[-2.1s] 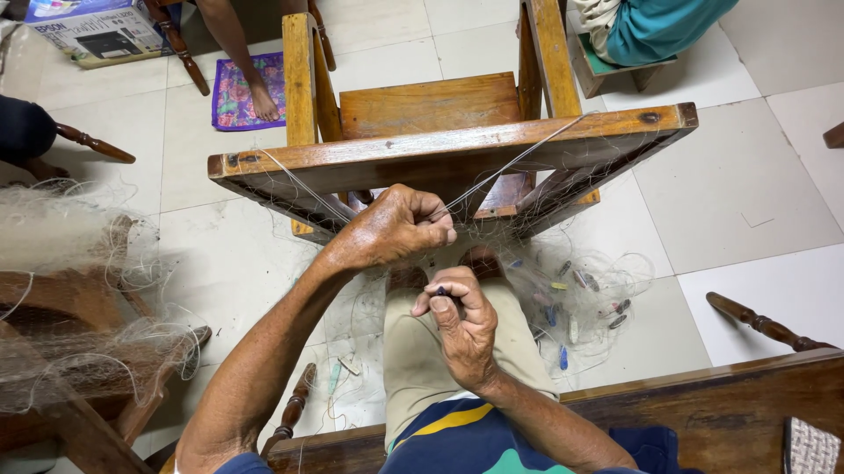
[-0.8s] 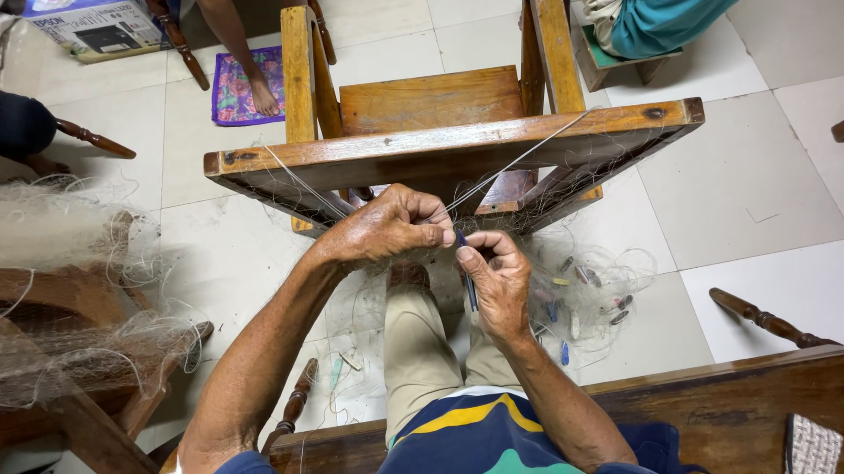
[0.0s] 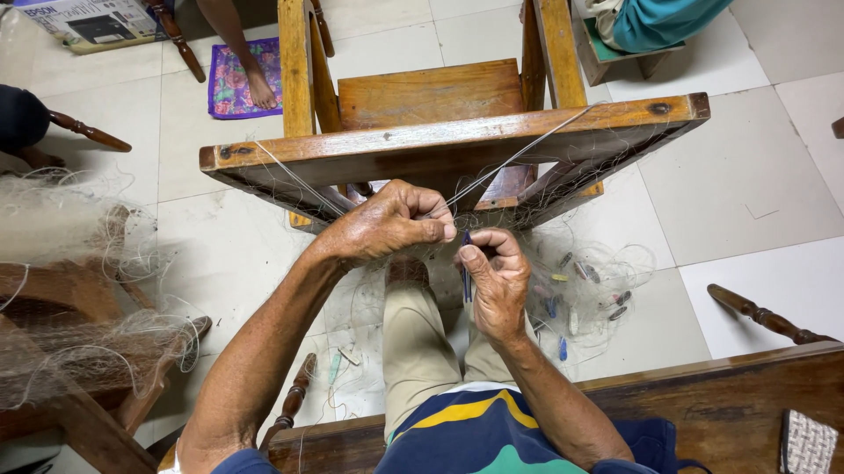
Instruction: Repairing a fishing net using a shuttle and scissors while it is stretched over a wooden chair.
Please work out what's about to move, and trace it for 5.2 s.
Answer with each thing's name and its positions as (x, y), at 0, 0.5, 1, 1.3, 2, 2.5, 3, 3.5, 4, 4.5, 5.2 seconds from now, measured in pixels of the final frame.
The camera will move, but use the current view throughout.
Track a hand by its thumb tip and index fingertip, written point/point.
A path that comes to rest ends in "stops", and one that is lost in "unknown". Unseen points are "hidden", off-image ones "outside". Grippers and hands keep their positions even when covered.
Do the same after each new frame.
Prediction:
dark blue netting shuttle: (467, 266) (465, 257) (464, 255) (457, 257) (461, 266) (457, 267) (458, 271) (453, 287) (452, 295) (451, 281) (452, 319)
right hand: (464, 243)/(470, 241) (460, 252)/(485, 253) (460, 255)/(486, 257) (454, 256)/(483, 257) (456, 257)/(480, 261) (451, 260)/(475, 269) (455, 260)/(480, 263) (449, 272)/(474, 274) (450, 276)/(471, 274) (455, 258)/(472, 256) (451, 304)/(471, 300)

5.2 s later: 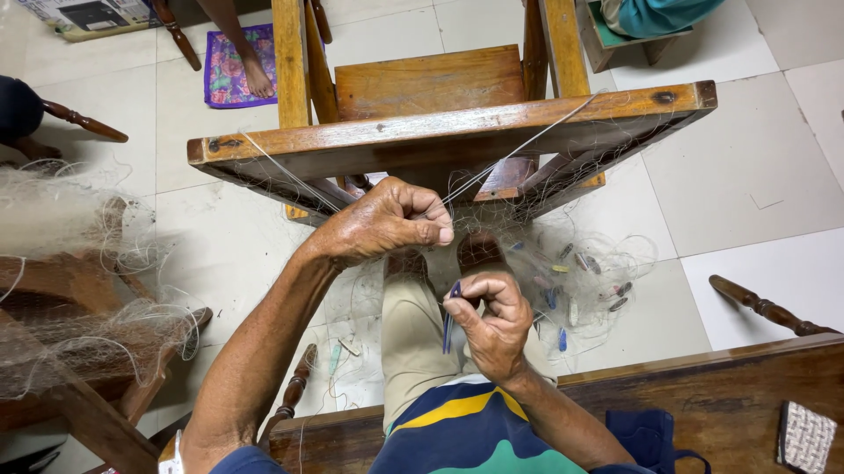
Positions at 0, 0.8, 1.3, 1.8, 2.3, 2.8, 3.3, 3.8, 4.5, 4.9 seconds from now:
dark blue netting shuttle: (450, 313) (438, 345) (511, 303) (544, 228) (541, 228) (570, 227) (573, 249) (515, 264) (473, 287) (455, 289)
clear nylon fishing net with floats: (493, 225) (494, 224) (489, 216) (489, 203) (484, 200) (485, 204) (481, 211) (472, 211) stops
left hand: (452, 238)/(445, 239) (452, 231)/(440, 239) (442, 203)/(436, 222) (441, 187)/(439, 202) (436, 172)/(439, 195) (438, 179)/(445, 199) (439, 181)/(439, 198) (435, 184)/(441, 201) (433, 184)/(443, 201) (443, 187)/(453, 206)
right hand: (449, 298)/(469, 294) (436, 335)/(450, 323) (516, 288)/(521, 280) (557, 204)/(549, 206) (543, 205)/(535, 206) (580, 207)/(573, 208) (610, 246)/(602, 232) (544, 255)/(524, 249) (481, 269)/(464, 257) (456, 285)/(445, 274)

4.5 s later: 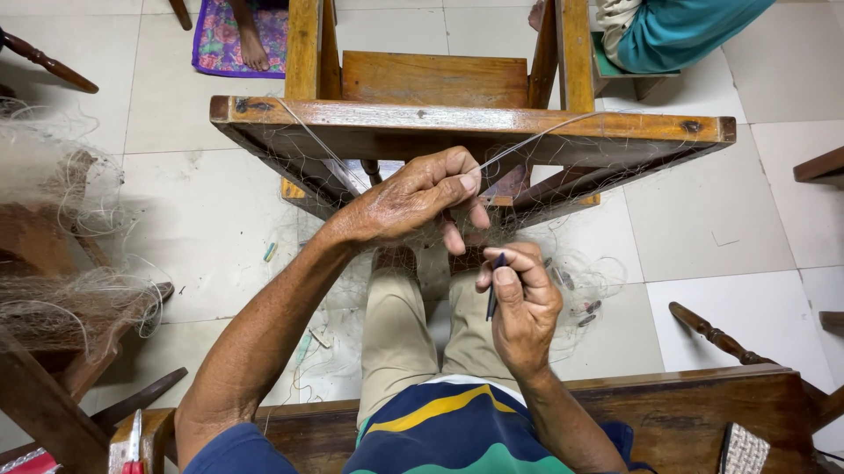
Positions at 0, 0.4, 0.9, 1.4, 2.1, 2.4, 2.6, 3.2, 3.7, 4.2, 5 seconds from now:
dark blue netting shuttle: (496, 286) (477, 285) (496, 280) (513, 268) (508, 259) (513, 262) (514, 263) (537, 273) (609, 249) (622, 243) (595, 283)
left hand: (475, 178)/(479, 197) (484, 182)/(486, 203) (480, 184)/(480, 204) (479, 181)/(477, 202) (477, 187)/(475, 207) (476, 188)/(473, 205) (482, 215)/(478, 206) (475, 224)/(475, 206) (463, 219)/(470, 199) (461, 220)/(473, 198) (470, 166)/(468, 179)
right hand: (507, 269)/(489, 255) (481, 281)/(468, 270) (498, 263)/(494, 240) (512, 245)/(500, 229) (484, 229)/(484, 232) (496, 227)/(494, 234) (498, 227)/(494, 235) (536, 226)/(529, 228) (597, 213)/(594, 221) (620, 215)/(612, 213) (605, 266)/(604, 259)

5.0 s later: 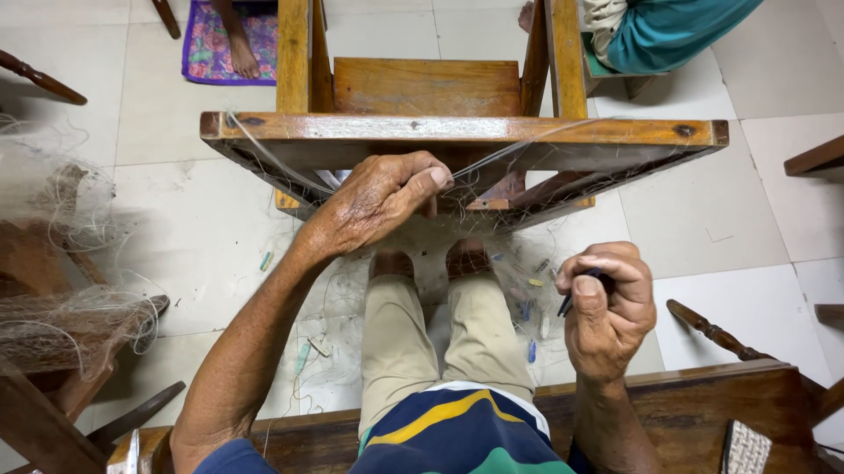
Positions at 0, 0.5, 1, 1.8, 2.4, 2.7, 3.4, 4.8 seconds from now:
dark blue netting shuttle: (578, 290) (561, 283) (563, 288) (590, 294) (586, 296) (588, 299) (544, 324) (467, 268)
clear nylon fishing net with floats: (488, 208) (476, 195) (474, 191) (487, 184) (486, 184) (496, 183) (515, 197) (511, 185)
left hand: (451, 177)/(450, 189) (424, 165)/(421, 161) (437, 166)/(407, 159) (409, 132)/(390, 121) (396, 141)/(355, 112) (401, 144)/(359, 86) (549, 348)/(532, 304) (470, 271)/(465, 257)
right hand: (587, 273)/(586, 266) (564, 267)/(560, 258) (570, 278)/(567, 266) (601, 285)/(600, 274) (598, 283)/(595, 273) (597, 289)/(595, 278) (555, 323)/(549, 312) (584, 101)/(590, 109)

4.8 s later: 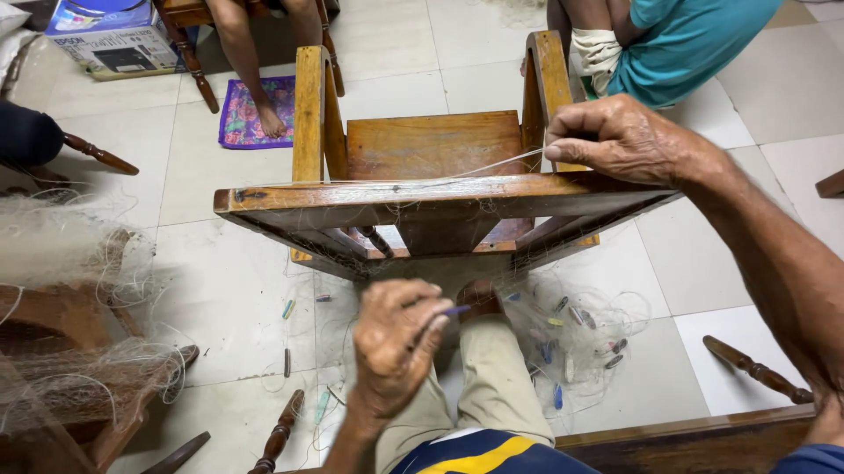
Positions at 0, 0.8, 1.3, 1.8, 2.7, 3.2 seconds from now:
dark blue netting shuttle: (446, 313) (449, 222) (453, 227) (451, 232) (450, 227) (448, 225)
clear nylon fishing net with floats: (494, 230) (549, 236) (554, 257) (551, 276) (513, 294) (516, 287)
left hand: (449, 316)/(445, 303) (447, 225)/(446, 221) (449, 230)/(447, 223) (444, 234)/(442, 228) (448, 230)/(443, 224) (448, 227)/(443, 223)
right hand: (550, 153)/(558, 159) (647, 185)/(647, 169) (666, 189)/(679, 171) (653, 210)/(681, 181) (490, 269)/(490, 267) (494, 267)/(496, 262)

